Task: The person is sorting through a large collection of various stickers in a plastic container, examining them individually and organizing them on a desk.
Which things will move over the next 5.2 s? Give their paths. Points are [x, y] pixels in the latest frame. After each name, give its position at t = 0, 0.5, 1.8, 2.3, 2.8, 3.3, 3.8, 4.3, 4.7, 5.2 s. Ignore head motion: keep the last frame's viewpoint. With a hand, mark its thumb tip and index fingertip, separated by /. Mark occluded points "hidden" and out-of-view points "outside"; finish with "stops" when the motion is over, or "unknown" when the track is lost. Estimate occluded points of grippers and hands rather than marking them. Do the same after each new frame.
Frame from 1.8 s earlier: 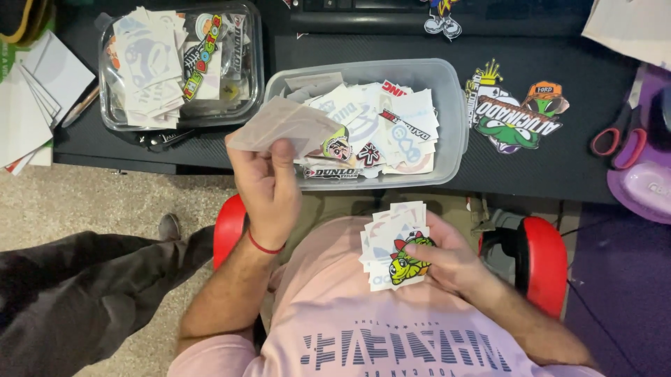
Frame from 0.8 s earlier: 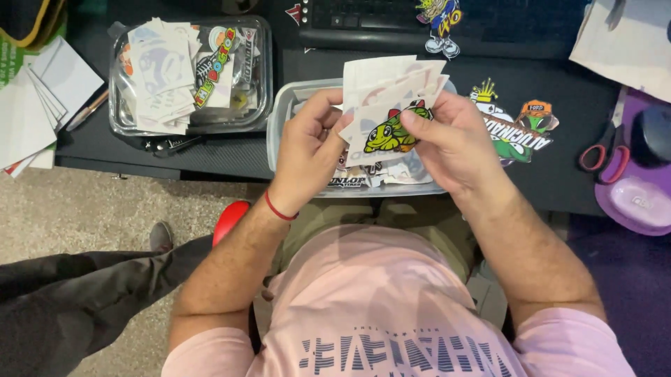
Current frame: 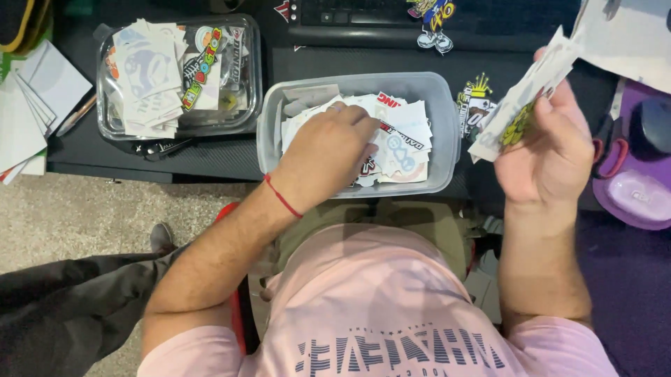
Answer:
sticker stack with green turtle on top: [524, 96] [559, 101] [564, 100] [547, 99] [530, 97] [527, 104] [521, 105] [578, 99] [553, 101] [385, 186]
left hand: [370, 149]/[367, 136] [392, 138]/[400, 129] [346, 139]/[349, 142] [335, 89]/[343, 84] [316, 140]/[335, 127] [339, 123]/[353, 99] [324, 132]/[345, 100] [342, 178]/[312, 133] [324, 166]/[318, 126] [377, 202]/[387, 192]
right hand: [539, 103]/[539, 55] [574, 106]/[574, 70] [581, 107]/[582, 67] [569, 108]/[581, 59] [551, 107]/[554, 54] [547, 115]/[549, 60] [539, 115]/[543, 60] [592, 107]/[601, 55] [568, 111]/[581, 56] [382, 169]/[369, 110]

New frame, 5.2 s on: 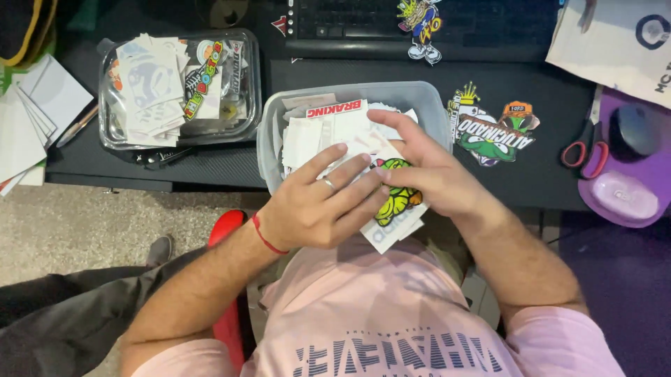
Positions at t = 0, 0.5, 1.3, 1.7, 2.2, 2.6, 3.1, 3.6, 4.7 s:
sticker stack with green turtle on top: [383, 188] [329, 131] hidden hidden hidden hidden hidden hidden hidden
left hand: [376, 203]/[385, 193] [313, 138]/[321, 137] [309, 128]/[313, 103] [304, 116]/[302, 112] [305, 102]/[302, 95] [309, 103]/[305, 93] [336, 126]/[323, 103] [353, 191]/[334, 93] [319, 105]/[310, 69]
right hand: [380, 173]/[365, 117] [394, 177]/[388, 151] [343, 113]/[363, 111] [347, 153]/[370, 128] [397, 153]/[380, 121] [401, 162]/[371, 132] [384, 123]/[372, 111] [377, 155]/[362, 130] [377, 155]/[385, 148]

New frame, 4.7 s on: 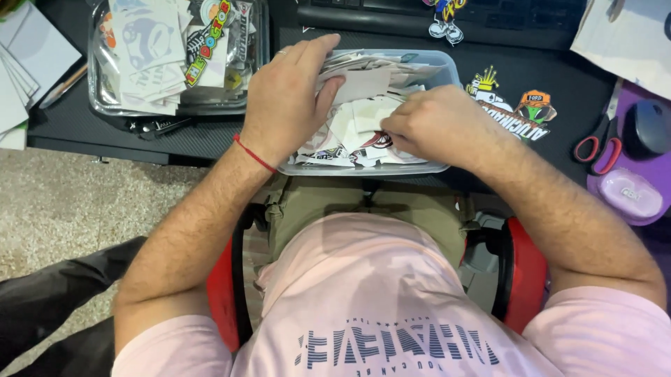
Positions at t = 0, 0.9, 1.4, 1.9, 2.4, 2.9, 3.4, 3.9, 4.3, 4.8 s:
red grinning tomato sticker: [375, 141] [375, 141] [360, 122] [380, 109] [498, 118] [501, 117] stops
left hand: [339, 80]/[333, 39] [344, 156]/[362, 48] [333, 97]/[369, 53] [328, 79]/[353, 39] [333, 76]/[348, 24] [326, 67]/[347, 31] [356, 109]/[359, 40] [348, 74]/[355, 26] [371, 155]/[359, 37] [348, 78]/[354, 25]
right hand: [393, 138]/[403, 132] [392, 100]/[399, 103] [388, 152]/[369, 119] [406, 109]/[401, 103] [522, 141]/[514, 138] [391, 137]/[374, 118] [396, 85]/[390, 75] [380, 141]/[372, 116] [369, 91]/[387, 96] [413, 159]/[411, 120]

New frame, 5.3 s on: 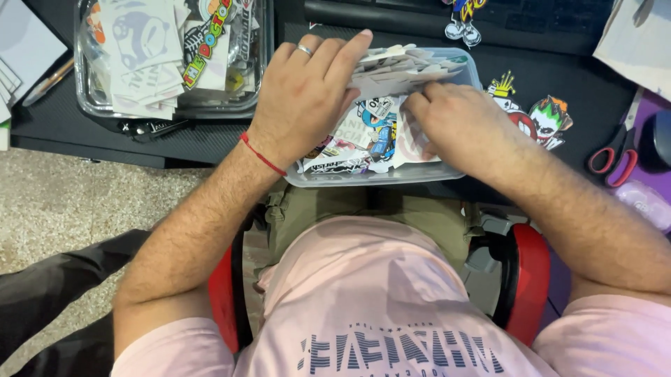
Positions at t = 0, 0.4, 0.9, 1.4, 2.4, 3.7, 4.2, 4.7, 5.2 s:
white sticker with round pink print: [417, 136] [429, 115] [414, 97] hidden hidden hidden hidden hidden hidden
left hand: [357, 92]/[365, 34] [355, 88]/[363, 35] [354, 90]/[363, 35] [372, 81]/[404, 72] [359, 79]/[358, 82] [324, 172]/[362, 96] [337, 168]/[362, 100] [363, 107]/[359, 101] [367, 104]/[368, 90]
right hand: [431, 153]/[416, 108] [443, 119]/[457, 104] [432, 95]/[444, 111] [427, 115]/[410, 117] [411, 168]/[411, 115] [388, 167]/[396, 113] [410, 110]/[416, 99] [417, 103]/[414, 91] [398, 135]/[397, 118]

